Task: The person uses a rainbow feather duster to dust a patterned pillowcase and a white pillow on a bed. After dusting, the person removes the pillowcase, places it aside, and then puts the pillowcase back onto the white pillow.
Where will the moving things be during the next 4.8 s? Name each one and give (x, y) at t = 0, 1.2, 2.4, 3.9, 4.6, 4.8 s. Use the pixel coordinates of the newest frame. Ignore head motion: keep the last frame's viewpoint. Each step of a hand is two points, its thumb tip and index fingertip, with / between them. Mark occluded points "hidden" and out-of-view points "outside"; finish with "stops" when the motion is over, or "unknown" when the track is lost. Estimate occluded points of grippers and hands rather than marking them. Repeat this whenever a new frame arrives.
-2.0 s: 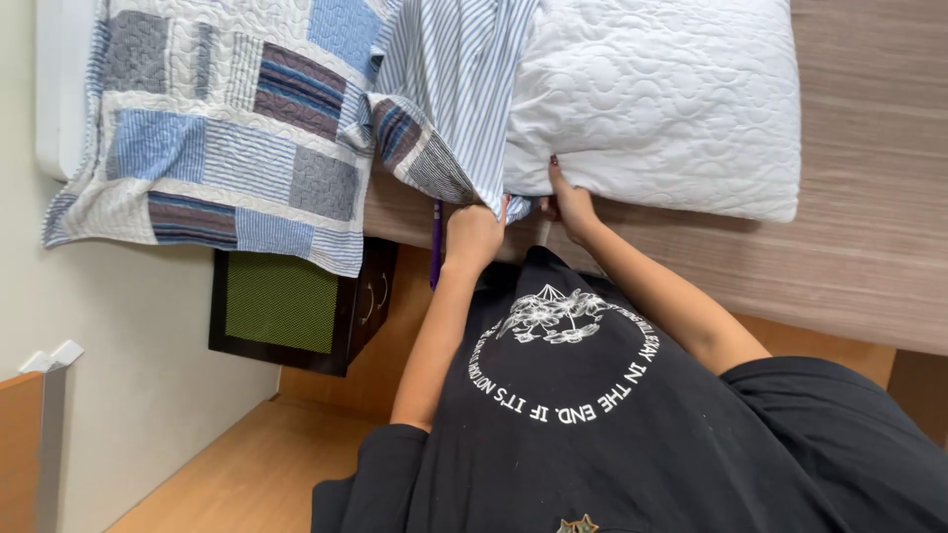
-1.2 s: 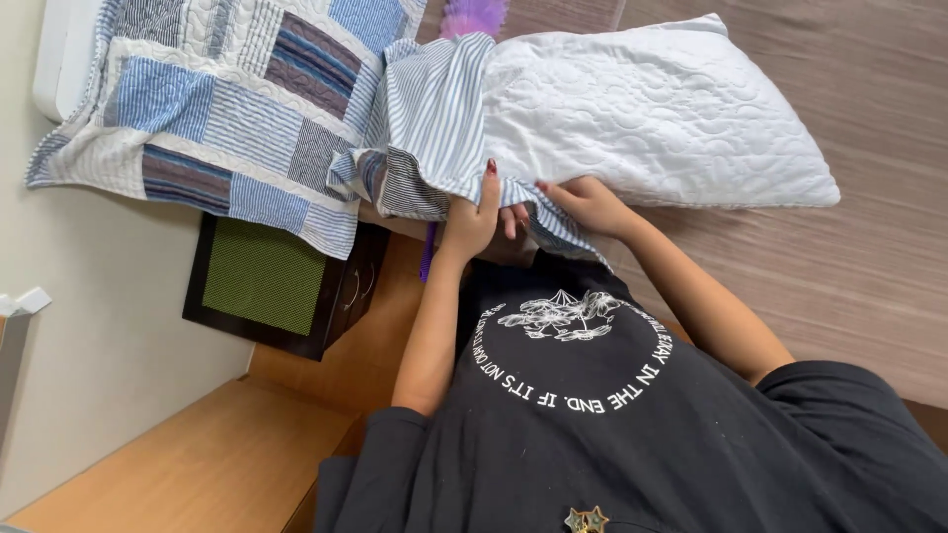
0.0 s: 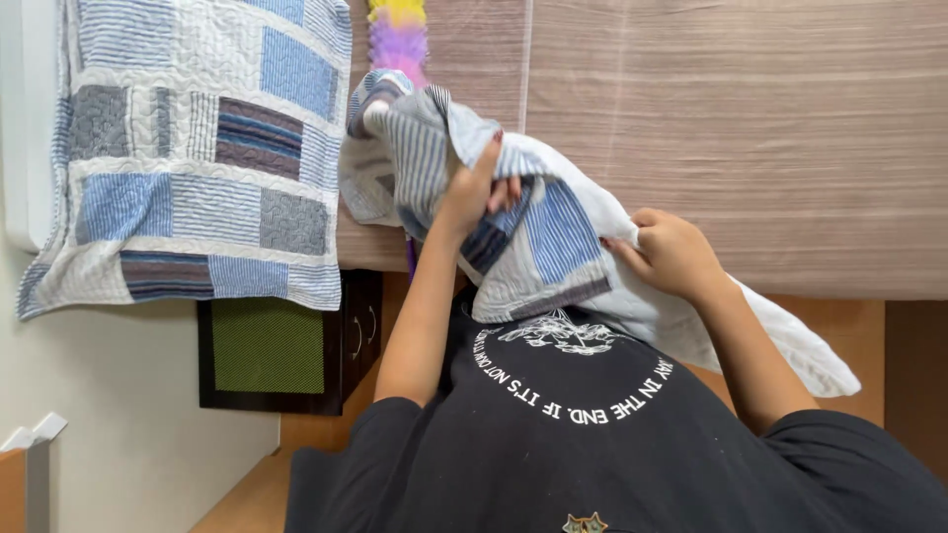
white quilted pillow: (652, 289) (637, 257) (619, 230) (623, 214) (614, 229) (616, 230)
blue striped patchwork pillowcase: (474, 200) (442, 198) (441, 191) (427, 173) (437, 199) (442, 201)
left hand: (491, 139)/(509, 177) (522, 202)/(492, 227) (408, 161)/(386, 190) (470, 179)/(466, 202) (393, 152)/(381, 192) (402, 147)/(395, 184)
right hand: (607, 242)/(632, 245) (477, 244)/(477, 214) (458, 179)/(458, 156) (524, 209)/(524, 179) (475, 193)/(475, 159) (474, 193)/(471, 162)

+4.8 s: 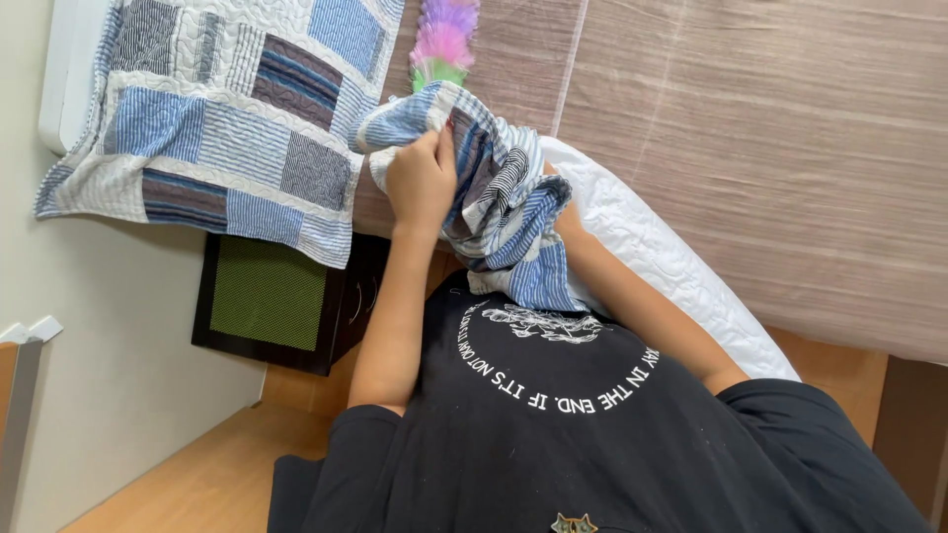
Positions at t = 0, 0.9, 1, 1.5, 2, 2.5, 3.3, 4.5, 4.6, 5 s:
white quilted pillow: (649, 243) (656, 245) (658, 246) (635, 277) (633, 289) (769, 181) (700, 261) (699, 298) (700, 291) (688, 263)
blue striped patchwork pillowcase: (481, 185) (474, 193) (469, 185) (470, 186) (470, 172) (525, 64) (550, 90) (515, 121) (510, 128) (491, 103)
left hand: (452, 124)/(438, 160) (525, 165)/(498, 132) (562, 173)/(549, 134) (556, 179)/(531, 163) (559, 200)/(522, 186) (538, 146)/(522, 102) (617, 136)/(613, 118) (628, 207)/(604, 214) (623, 218)/(600, 226) (568, 158)/(547, 167)
right hand: (512, 184)/(514, 153) (506, 205)/(509, 161) (516, 222)/(514, 173) (637, 211)/(640, 209) (689, 219)/(682, 230) (674, 218)/(660, 220) (597, 307)/(594, 296) (591, 234)/(596, 213) (592, 235)/(597, 211) (567, 186)/(577, 159)

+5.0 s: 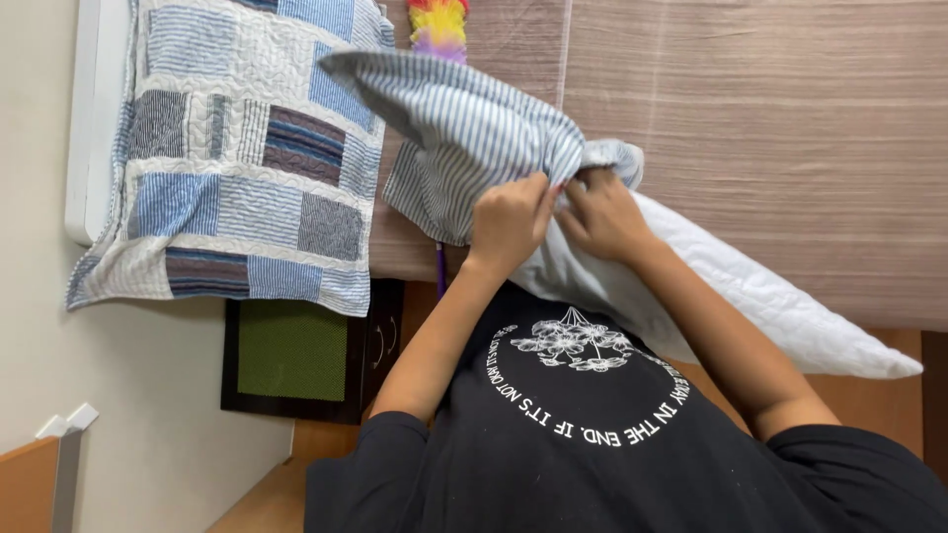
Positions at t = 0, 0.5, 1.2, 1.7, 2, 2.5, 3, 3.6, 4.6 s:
white quilted pillow: (689, 274) (666, 256) (663, 275) (696, 258) (692, 216) (686, 201) (670, 210) (696, 295) (678, 283)
blue striped patchwork pillowcase: (477, 145) (454, 145) (471, 161) (516, 130) (530, 122) (523, 129) (516, 143) (537, 141) (541, 163)
left hand: (557, 189)/(538, 199) (510, 140)/(494, 103) (545, 207)/(557, 177) (517, 223)/(488, 200) (539, 207)/(534, 198) (525, 237)/(496, 204) (528, 251)/(514, 257) (558, 161)/(546, 175) (557, 220)/(528, 220)
right hand: (561, 212)/(567, 185) (537, 202)/(531, 178) (538, 225)/(543, 199) (600, 181)/(610, 156) (580, 238)/(596, 189) (567, 245)/(589, 189) (602, 266)/(589, 241) (662, 212)/(651, 182) (576, 246)/(593, 200)

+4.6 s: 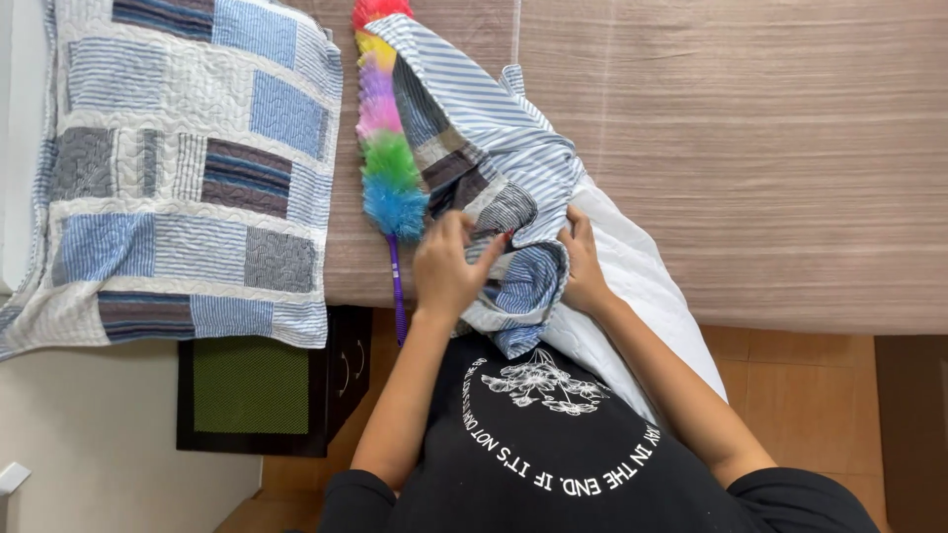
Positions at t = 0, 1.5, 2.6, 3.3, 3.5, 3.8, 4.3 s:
white quilted pillow: (630, 296) (614, 289) (642, 245) (605, 288) (606, 312) (615, 330) (605, 319)
blue striped patchwork pillowcase: (489, 178) (478, 173) (452, 123) (419, 164) (417, 165) (411, 163) (399, 210)
left hand: (507, 237)/(479, 236) (513, 295)/(496, 286) (524, 145)/(514, 136) (474, 224)/(468, 217) (483, 219)/(454, 200) (442, 187)/(444, 155) (521, 242)/(536, 235)
right hand: (530, 260)/(545, 213) (647, 231)/(641, 251) (531, 315)/(527, 282) (577, 265)/(582, 218) (557, 301)/(561, 251) (526, 304)/(540, 280) (497, 293)/(500, 275)

